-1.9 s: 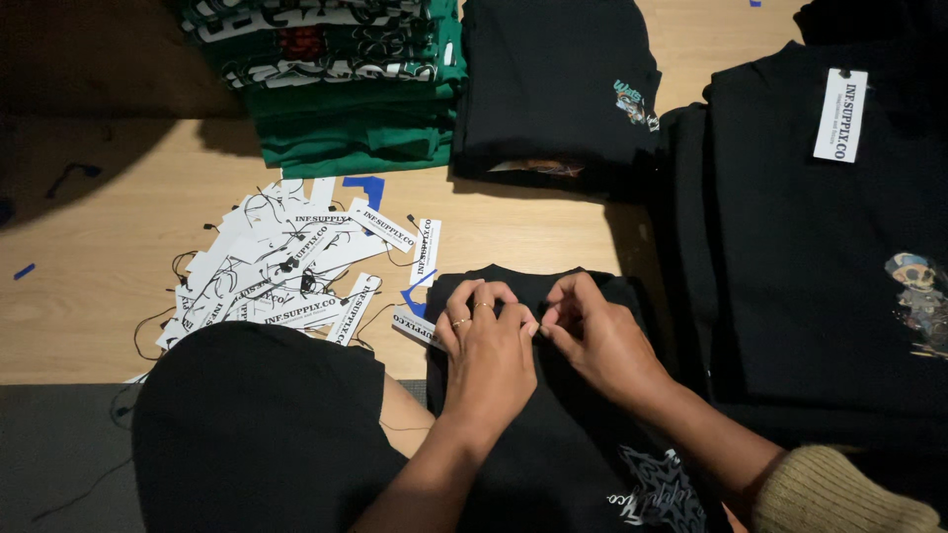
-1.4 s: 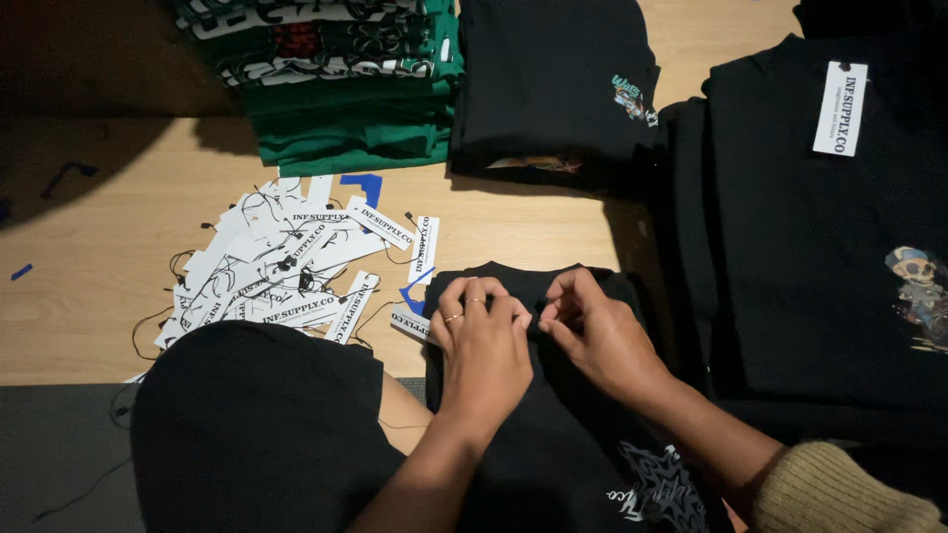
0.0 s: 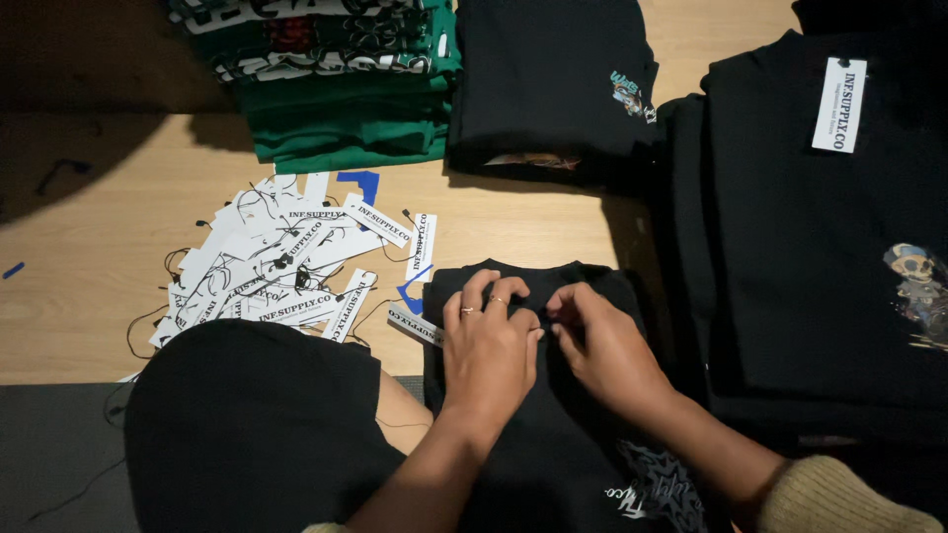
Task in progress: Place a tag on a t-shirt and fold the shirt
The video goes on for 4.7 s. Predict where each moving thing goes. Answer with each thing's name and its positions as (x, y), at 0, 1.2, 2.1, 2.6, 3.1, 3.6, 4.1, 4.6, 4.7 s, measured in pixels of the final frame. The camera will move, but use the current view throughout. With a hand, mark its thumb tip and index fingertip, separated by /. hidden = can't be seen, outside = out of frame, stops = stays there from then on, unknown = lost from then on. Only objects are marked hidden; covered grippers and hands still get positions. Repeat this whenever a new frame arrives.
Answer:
left hand: (535, 336)/(530, 331) (528, 313)/(527, 318) (530, 316)/(527, 316) (533, 322)/(531, 315) (530, 325)/(530, 319) (530, 316)/(530, 307) (534, 318)/(539, 307) (532, 319)/(534, 310) (538, 309)/(535, 313)
right hand: (557, 330)/(551, 309) (543, 319)/(543, 305) (545, 321)/(545, 316) (542, 327)/(543, 323) (547, 316)/(546, 317) (549, 317)/(551, 315) (547, 315)/(552, 318) (582, 298)/(583, 315) (593, 287)/(586, 294)

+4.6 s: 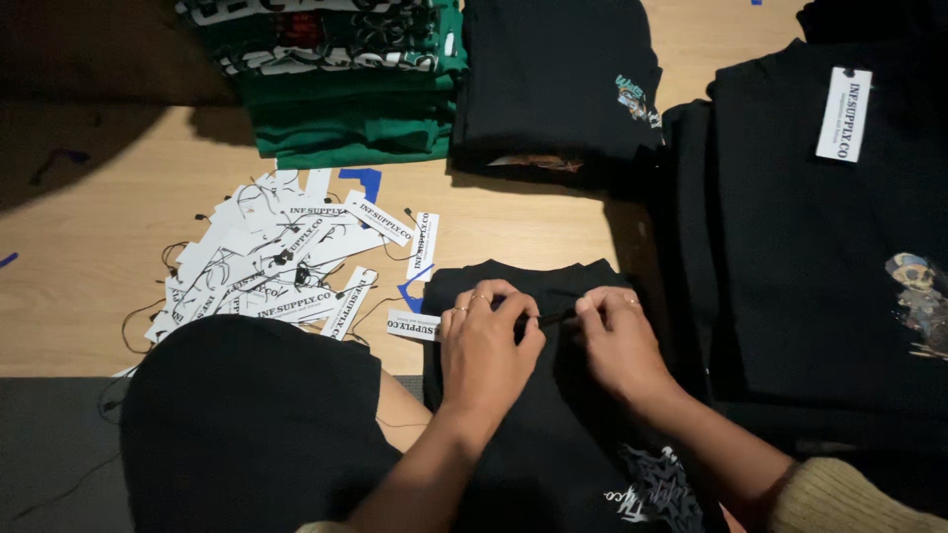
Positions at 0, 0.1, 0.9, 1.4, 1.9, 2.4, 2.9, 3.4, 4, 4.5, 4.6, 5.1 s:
white INF.SUPPLY.CO hang tag: (415, 324) (414, 326) (412, 334) (485, 335) (509, 305) (525, 310) (514, 290) (534, 316) (522, 296) stops
left hand: (533, 321)/(534, 312) (538, 311)/(535, 315) (528, 305)/(507, 284) (505, 299)/(478, 280) (498, 290)/(473, 266) (548, 362)/(527, 288) (538, 296)/(513, 277) (548, 381)/(542, 295) (516, 328)/(522, 296) stops
right hand: (582, 301)/(582, 318) (593, 290)/(585, 298) (557, 330)/(562, 334) (565, 334)/(573, 284) (569, 334)/(575, 268) (575, 324)/(576, 316) (576, 322)/(576, 321) (572, 313)/(556, 307) (522, 338)/(554, 325) (517, 341)/(546, 330) (516, 343)/(555, 333) (538, 347)/(562, 288)

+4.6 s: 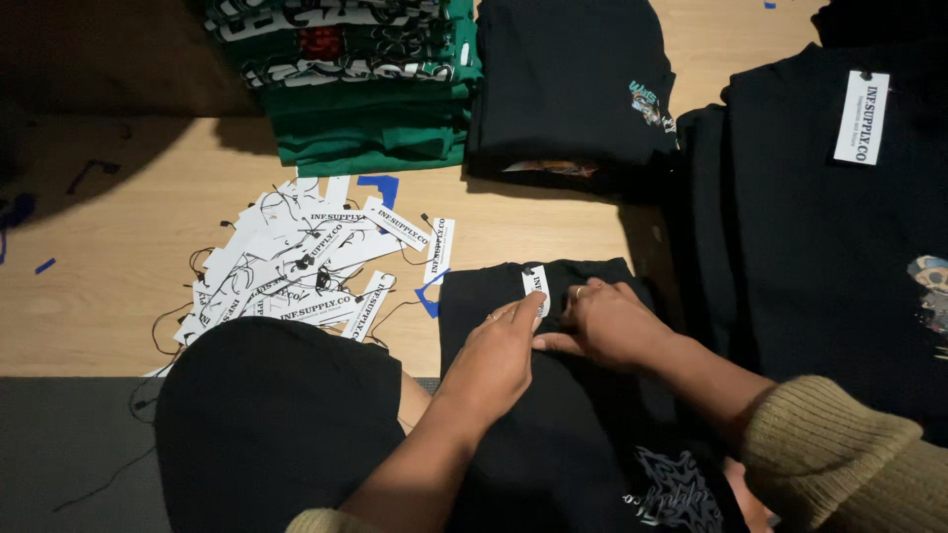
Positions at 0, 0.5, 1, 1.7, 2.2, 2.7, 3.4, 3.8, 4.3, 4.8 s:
left hand: (530, 331)/(540, 295) (530, 327)/(538, 294) (528, 320)/(535, 286) (551, 327)/(554, 299) (546, 320)/(553, 298) stops
right hand: (536, 346)/(573, 335) (557, 349)/(581, 291) (538, 367)/(544, 302) (548, 334)/(559, 330) (564, 319)/(571, 338) (559, 331)/(574, 344) (563, 345)/(555, 315) (559, 350)/(548, 322) (563, 349)/(566, 342) (571, 351)/(557, 323)

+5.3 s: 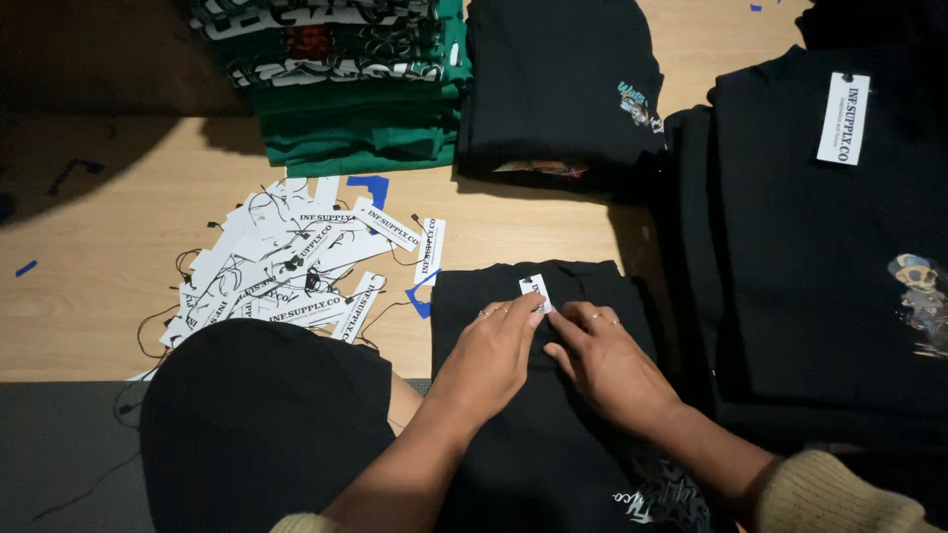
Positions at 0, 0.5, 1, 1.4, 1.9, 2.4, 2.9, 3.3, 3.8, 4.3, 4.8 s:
left hand: (535, 320)/(539, 297) (543, 331)/(543, 306) (531, 335)/(546, 316) (531, 338)/(540, 306) (545, 338)/(543, 302) (552, 384)/(541, 318) (561, 390)/(562, 304) (568, 394)/(565, 312) (564, 393)/(563, 342) (566, 394)/(559, 347) (564, 392)/(562, 323)
right hand: (551, 351)/(545, 318) (555, 351)/(566, 338) (545, 362)/(569, 349) (567, 353)/(596, 323) (561, 340)/(572, 286) (564, 389)/(572, 327) (570, 405)/(569, 347) (582, 412)/(597, 356) (586, 410)/(575, 368) (584, 409)/(576, 362) (583, 409)/(576, 359)

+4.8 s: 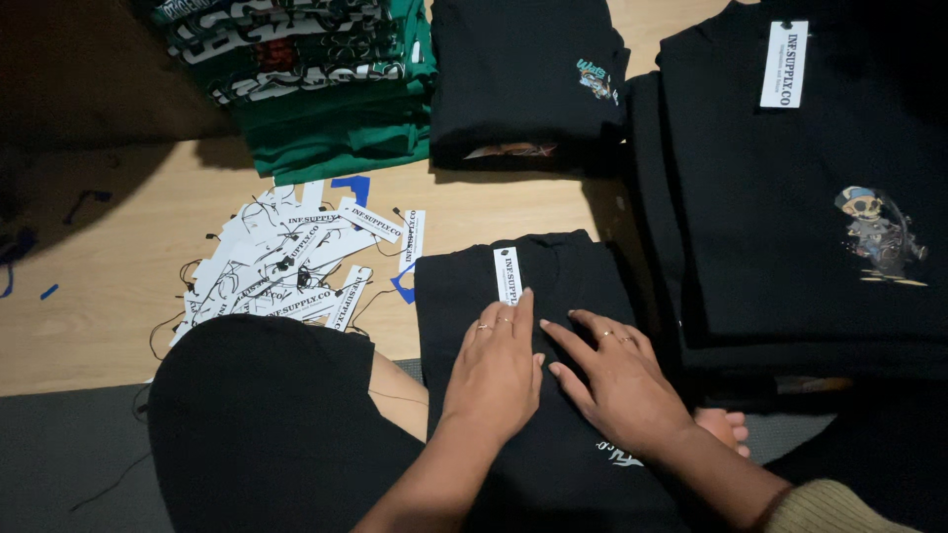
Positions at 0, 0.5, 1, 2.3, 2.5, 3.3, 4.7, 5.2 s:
white INF.SUPPLY.CO hang tag: (508, 283) (508, 283) (508, 283) (508, 283) (508, 283) (508, 283) (502, 251) (527, 140)
black t-shirt with silver lettering: (536, 382) (536, 382) (536, 382) (536, 382) (536, 382) (536, 382) (520, 356) (561, 251)
left hand: (538, 356)/(528, 291) (538, 357)/(525, 309) (540, 357)/(522, 292) (539, 358)/(522, 304) (539, 358)/(521, 305) (529, 345)/(514, 292) (420, 292)/(409, 283) (446, 192)/(473, 172)
right hand: (556, 370)/(547, 324) (559, 370)/(551, 321) (557, 370)/(555, 318) (557, 368)/(543, 312) (557, 372)/(549, 324) (542, 360)/(547, 306) (601, 311)/(609, 286) (675, 174)/(682, 132)

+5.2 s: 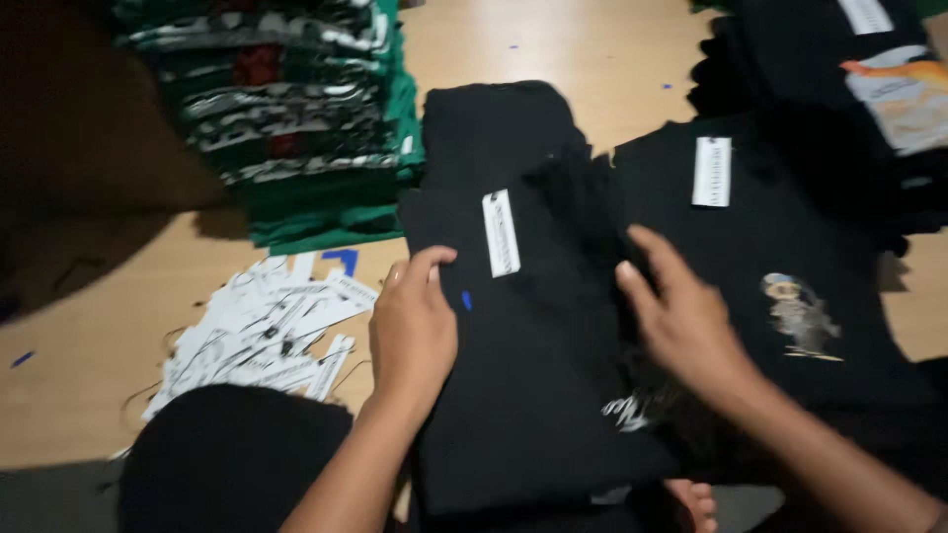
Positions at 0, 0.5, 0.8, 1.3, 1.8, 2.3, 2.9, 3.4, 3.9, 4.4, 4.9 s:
white INF.SUPPLY.CO hang tag: (501, 232) (717, 162) (736, 163) stops
black t-shirt with silver lettering: (530, 329) (757, 263) (771, 261) stops
left hand: (429, 276)/(453, 259) (656, 204)/(665, 180) (683, 225)/(675, 188) (574, 279)/(558, 254) (503, 430)/(497, 382) (359, 346)/(355, 340) (380, 346)/(374, 339) (469, 354)/(470, 359) (509, 410)/(493, 416) (424, 328)/(447, 349) (425, 342)/(421, 357)
right hand: (624, 265)/(629, 229) (860, 223)/(873, 199) (872, 224)/(876, 235) (808, 239)/(839, 198) (537, 470)/(519, 417) (539, 470)/(519, 419) (546, 467)/(526, 416) (530, 432)/(531, 368) (562, 408)/(550, 423) (543, 423)/(537, 438) (531, 445)/(530, 459)

